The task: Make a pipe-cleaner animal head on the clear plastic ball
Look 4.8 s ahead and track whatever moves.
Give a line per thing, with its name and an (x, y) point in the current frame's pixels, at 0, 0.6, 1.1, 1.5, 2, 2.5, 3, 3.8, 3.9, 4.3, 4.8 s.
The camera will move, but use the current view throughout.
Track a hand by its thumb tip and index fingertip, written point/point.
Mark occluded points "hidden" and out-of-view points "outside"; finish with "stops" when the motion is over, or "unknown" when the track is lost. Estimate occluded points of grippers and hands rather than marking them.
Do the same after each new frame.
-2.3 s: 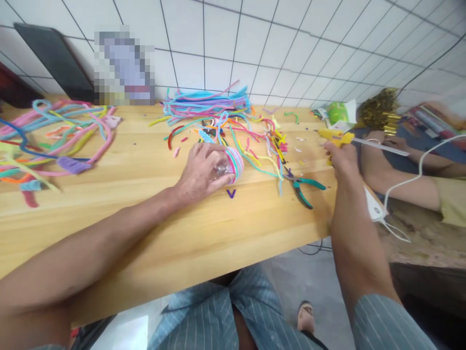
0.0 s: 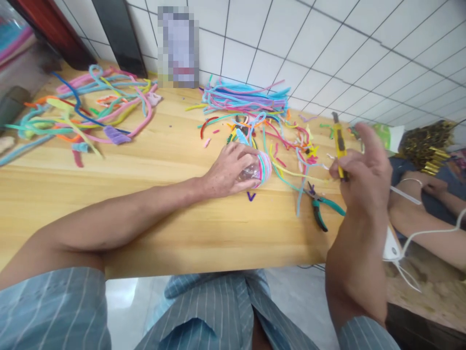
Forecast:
yellow and black utility knife: (340, 148) (375, 140) (336, 153) (313, 161) (312, 164) (315, 167) stops
right hand: (339, 158)/(344, 132) (372, 135)/(353, 141) unknown

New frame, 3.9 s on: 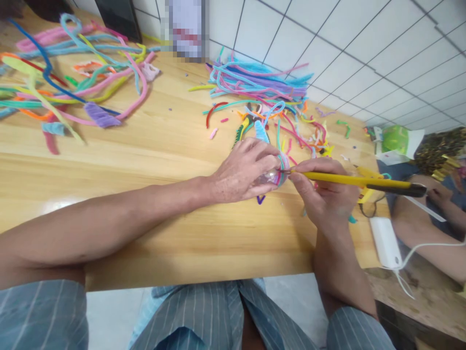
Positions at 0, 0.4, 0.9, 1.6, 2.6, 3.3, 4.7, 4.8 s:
yellow and black utility knife: (357, 181) (357, 181) (359, 180) (356, 181) hidden hidden (342, 161) (342, 161)
left hand: (274, 184)/(279, 169) (274, 185)/(280, 169) (274, 185)/(282, 167) (272, 185)/(278, 168) (270, 184)/(275, 171) (266, 184)/(273, 173) (268, 188)/(271, 177) (268, 190)/(273, 181)
right hand: (290, 174)/(293, 171) (290, 173)/(293, 171) (290, 173)/(293, 171) (291, 172)/(292, 172) (338, 154)/(354, 149) (337, 149)/(335, 143) (251, 187)/(288, 150) (251, 187)/(290, 151)

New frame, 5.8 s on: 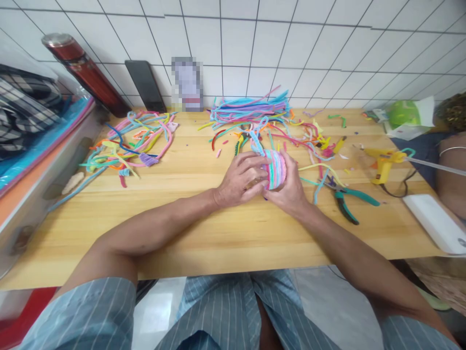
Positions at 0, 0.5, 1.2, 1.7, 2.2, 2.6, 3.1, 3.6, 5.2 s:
clear plastic ball with pipe-cleaner stripes and blue ears: (271, 170) (270, 169) (269, 165) (269, 166) (269, 166) (269, 166) (267, 166) (267, 167) (260, 170)
left hand: (266, 184)/(267, 178) (263, 176)/(255, 157) (269, 169)/(264, 149) (271, 177)/(260, 155) (276, 184)/(263, 152) (276, 185)/(262, 152) (273, 182)/(259, 154) (271, 182)/(257, 155) unknown
right hand: (256, 188)/(280, 151) (256, 190)/(282, 149) (261, 189)/(283, 146) (265, 184)/(280, 148) (268, 188)/(285, 149) (269, 187)/(286, 149) (266, 187)/(281, 149) (265, 187)/(280, 150) (280, 159)/(277, 165)

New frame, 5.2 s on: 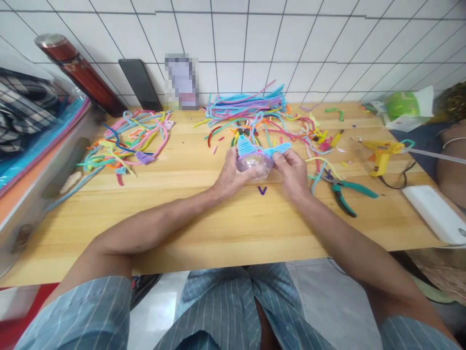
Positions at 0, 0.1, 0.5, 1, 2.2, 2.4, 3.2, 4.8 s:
right hand: (274, 152)/(272, 158) (273, 151)/(273, 162) (274, 146)/(277, 161) (287, 142)/(278, 149) (282, 157)/(278, 152) (280, 154)/(275, 152) (297, 152)/(287, 148) unknown

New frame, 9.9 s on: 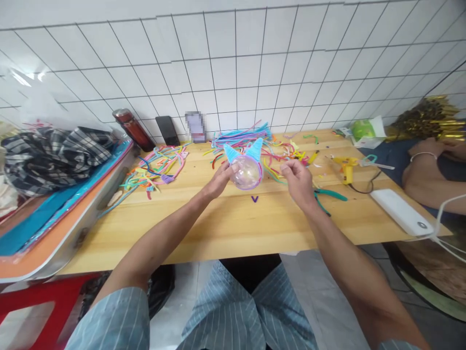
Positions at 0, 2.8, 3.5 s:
clear plastic ball with pipe-cleaner stripes and blue ears: (246, 172) (244, 161) (241, 160)
right hand: (282, 164)/(282, 170) (249, 146)/(250, 147) (247, 162)/(248, 155)

